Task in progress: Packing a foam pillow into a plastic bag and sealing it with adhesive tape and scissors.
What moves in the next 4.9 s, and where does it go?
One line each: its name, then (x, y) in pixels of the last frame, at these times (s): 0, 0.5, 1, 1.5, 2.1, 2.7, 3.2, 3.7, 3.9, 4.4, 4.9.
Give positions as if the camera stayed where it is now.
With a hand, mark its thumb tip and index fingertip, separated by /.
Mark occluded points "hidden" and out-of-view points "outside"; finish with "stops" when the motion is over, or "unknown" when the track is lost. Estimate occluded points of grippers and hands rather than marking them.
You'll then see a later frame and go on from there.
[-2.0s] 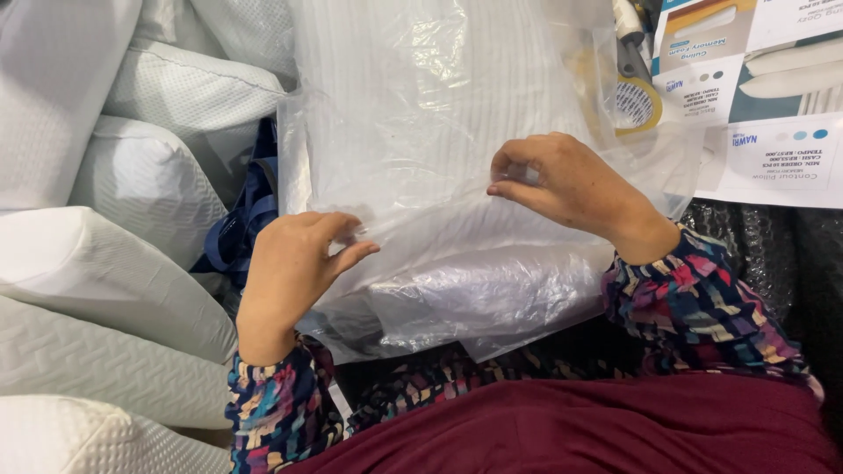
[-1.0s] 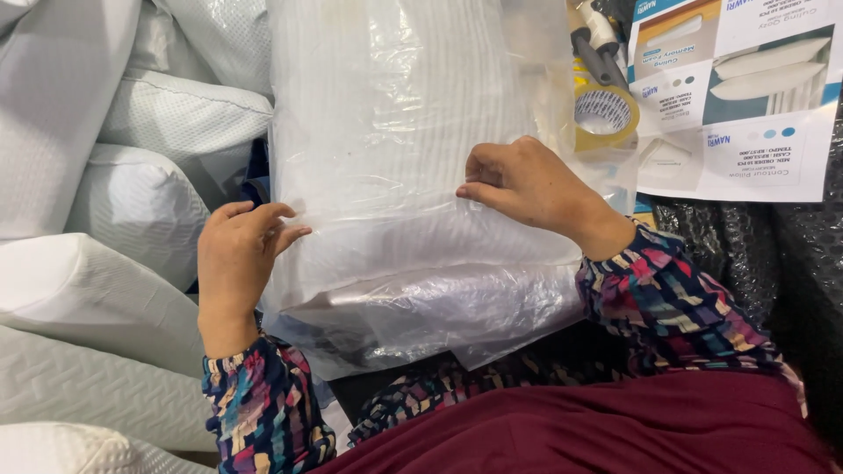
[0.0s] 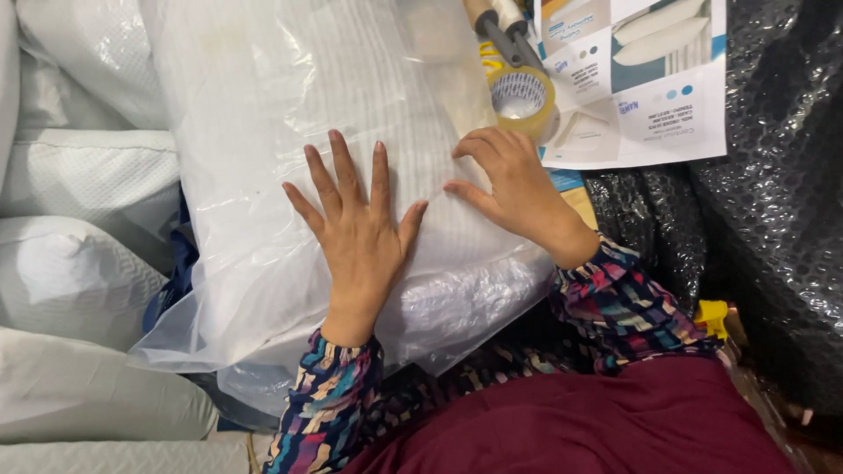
clear plastic bag with white pillow: (316, 158) (299, 144) (280, 114) stops
roll of clear adhesive tape: (520, 101) (520, 101) (511, 109) (512, 98) (514, 82) (525, 73) (501, 16) (457, 52) (463, 47) (477, 62) (485, 68)
yellow-handled scissors: (490, 58) (490, 58) (490, 58) (498, 19) outside (491, 97) (534, 32) (522, 47) (508, 92) (527, 88) (527, 88)
left hand: (429, 199)/(380, 139) (522, 100)/(517, 67) (491, 120)/(484, 79) (486, 127)/(480, 82) (476, 107)/(489, 86) (469, 100)/(474, 74) (467, 89)/(465, 59) (472, 99)/(467, 70) (477, 99)/(472, 69) (487, 111)/(490, 80) (491, 116)/(487, 82)
right hand: (443, 184)/(455, 156) (460, 168)/(460, 122) (492, 73)/(490, 71) (466, 61)/(462, 54) outside (488, 120)/(487, 83) (508, 69)/(532, 16) (506, 64)/(505, 51) (500, 103)/(493, 91) (494, 90)/(485, 63) (491, 72)/(489, 76)

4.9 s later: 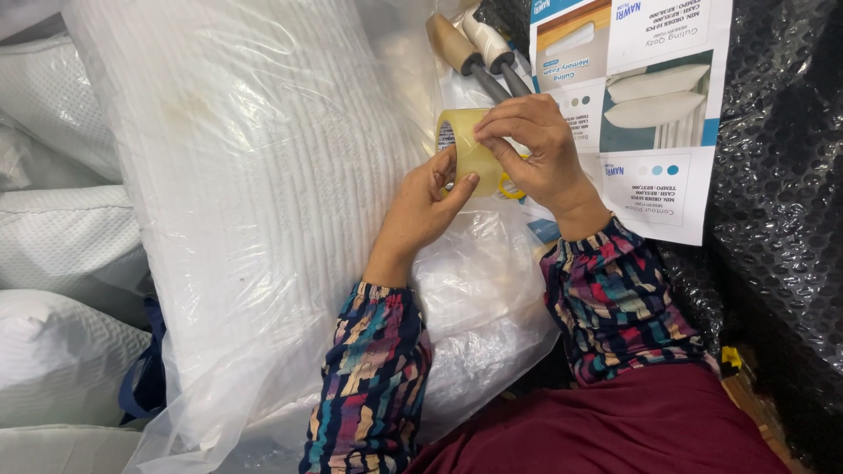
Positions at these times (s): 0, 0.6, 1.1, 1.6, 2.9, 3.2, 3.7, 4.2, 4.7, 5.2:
roll of clear adhesive tape: (470, 151) (483, 160) (484, 161) (484, 175) (495, 183) (494, 184) (486, 187) stops
left hand: (481, 179)/(474, 140) (480, 187)/(477, 153) (484, 183)/(478, 156) (483, 183)/(470, 140) (477, 174)/(480, 145) (478, 172)/(463, 148) (458, 162)/(447, 159) (453, 153)/(432, 145) (453, 154)/(432, 146) (458, 155)/(434, 152)
right hand: (478, 134)/(476, 139) (498, 117)/(488, 126) (497, 118)/(480, 131) (481, 138)/(474, 145) (503, 130)/(484, 137) (500, 141)/(481, 138) (525, 129)/(522, 112) (464, 166)/(481, 161) (465, 166)/(477, 162) (477, 146)/(478, 141)

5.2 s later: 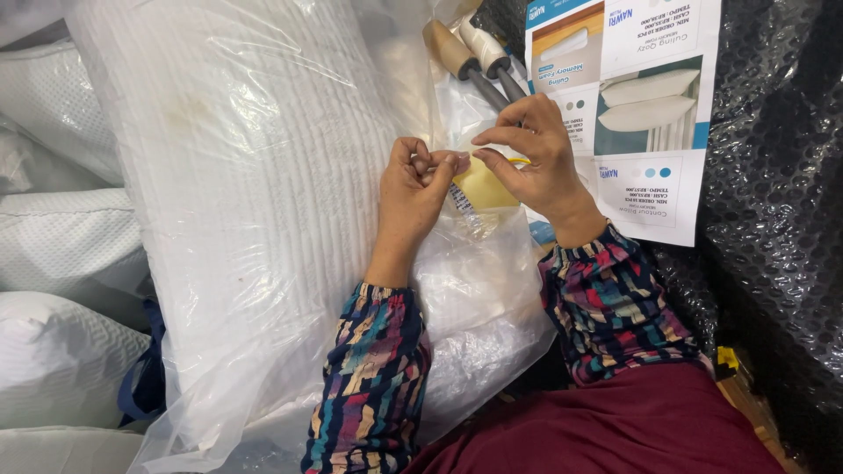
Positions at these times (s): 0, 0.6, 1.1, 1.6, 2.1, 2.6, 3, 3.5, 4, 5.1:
left hand: (455, 157)/(431, 154) (457, 160)/(432, 166) (466, 158)/(438, 166) (469, 157)/(441, 164) (459, 156)/(434, 162) (456, 163)/(454, 164) (457, 160)/(466, 148) (463, 160)/(467, 150) (460, 156)/(464, 147) (449, 159)/(455, 152)
right hand: (473, 148)/(474, 143) (469, 146)/(476, 144) (482, 136)/(485, 134) (490, 130)/(492, 130) (503, 115)/(499, 120) (479, 136)/(471, 138) (489, 138)/(470, 135) (478, 135)/(476, 142) (489, 134)/(482, 142) (523, 118)/(522, 107)

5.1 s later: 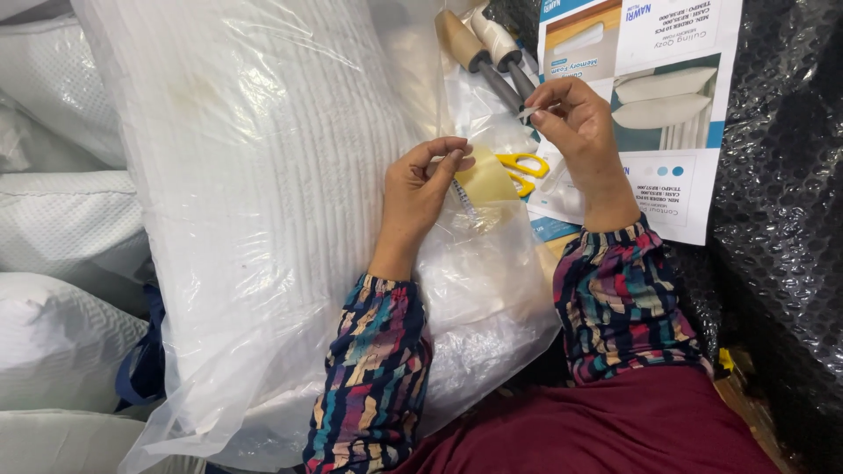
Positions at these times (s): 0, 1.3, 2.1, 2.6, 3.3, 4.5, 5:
left hand: (459, 153)/(465, 146) (465, 160)/(455, 133) (466, 161)/(456, 135) (463, 160)/(456, 137) (462, 159)/(453, 135) (461, 158)/(451, 133) (468, 165)/(460, 140)
right hand: (536, 114)/(535, 102) (503, 148)/(501, 146) (480, 160)/(491, 149) (499, 156)/(497, 130) (493, 165)/(495, 162) (482, 161)/(487, 141) (505, 138)/(488, 130)

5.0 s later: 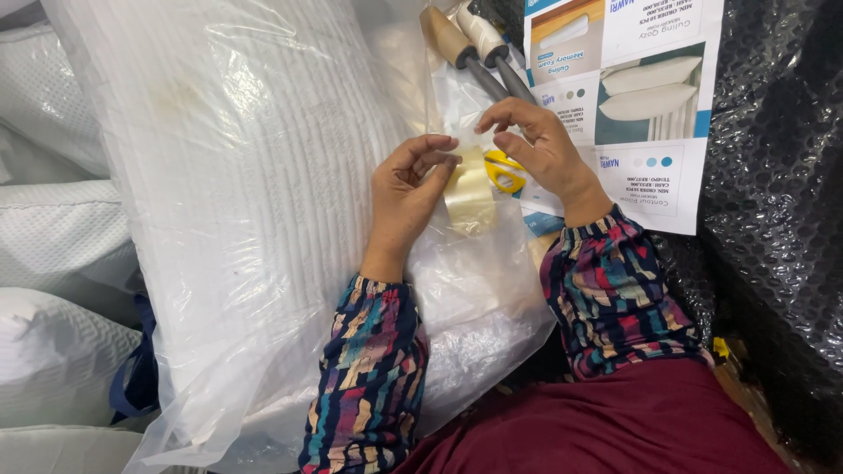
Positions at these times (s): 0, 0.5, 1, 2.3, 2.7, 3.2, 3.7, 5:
roll of clear adhesive tape: (468, 190) (475, 192) (480, 194) (495, 193) (488, 201) (484, 198) (488, 198) (485, 190)
left hand: (458, 162)/(448, 138) (465, 168)/(461, 143) (477, 177)/(468, 136) (472, 168)/(469, 153) (475, 169)/(471, 141) (472, 168)/(468, 159) (474, 169)/(477, 143) (466, 170)/(482, 136)
right hand: (493, 133)/(476, 126) (483, 145)/(479, 148) (488, 130)/(483, 142) (489, 118)/(488, 134) (491, 122)/(489, 130) (495, 123)/(492, 136) stops

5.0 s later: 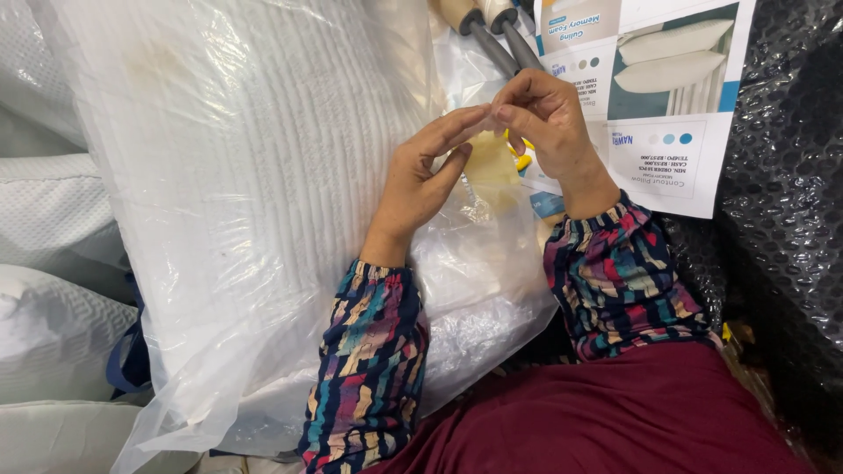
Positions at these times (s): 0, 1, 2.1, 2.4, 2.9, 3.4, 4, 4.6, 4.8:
roll of clear adhesive tape: (490, 171) (473, 178) (466, 178) (467, 178) (469, 182) (470, 190) (472, 190) stops
yellow-handled scissors: (520, 155) (505, 149) (555, 125) (549, 136) (546, 134) (547, 143) stops
left hand: (470, 149)/(489, 111) (465, 143)/(460, 104) (462, 138)/(453, 105) (464, 141)/(457, 105) (467, 146)/(465, 111) (468, 152)/(468, 118) (470, 154)/(471, 117) stops
right hand: (498, 107)/(497, 116) (501, 154)/(517, 154) (566, 161)/(545, 109) (571, 162)/(544, 129) (563, 161)/(542, 127) (576, 159)/(555, 130) (569, 156)/(547, 133) (572, 158)/(548, 135) (576, 155)/(550, 133)

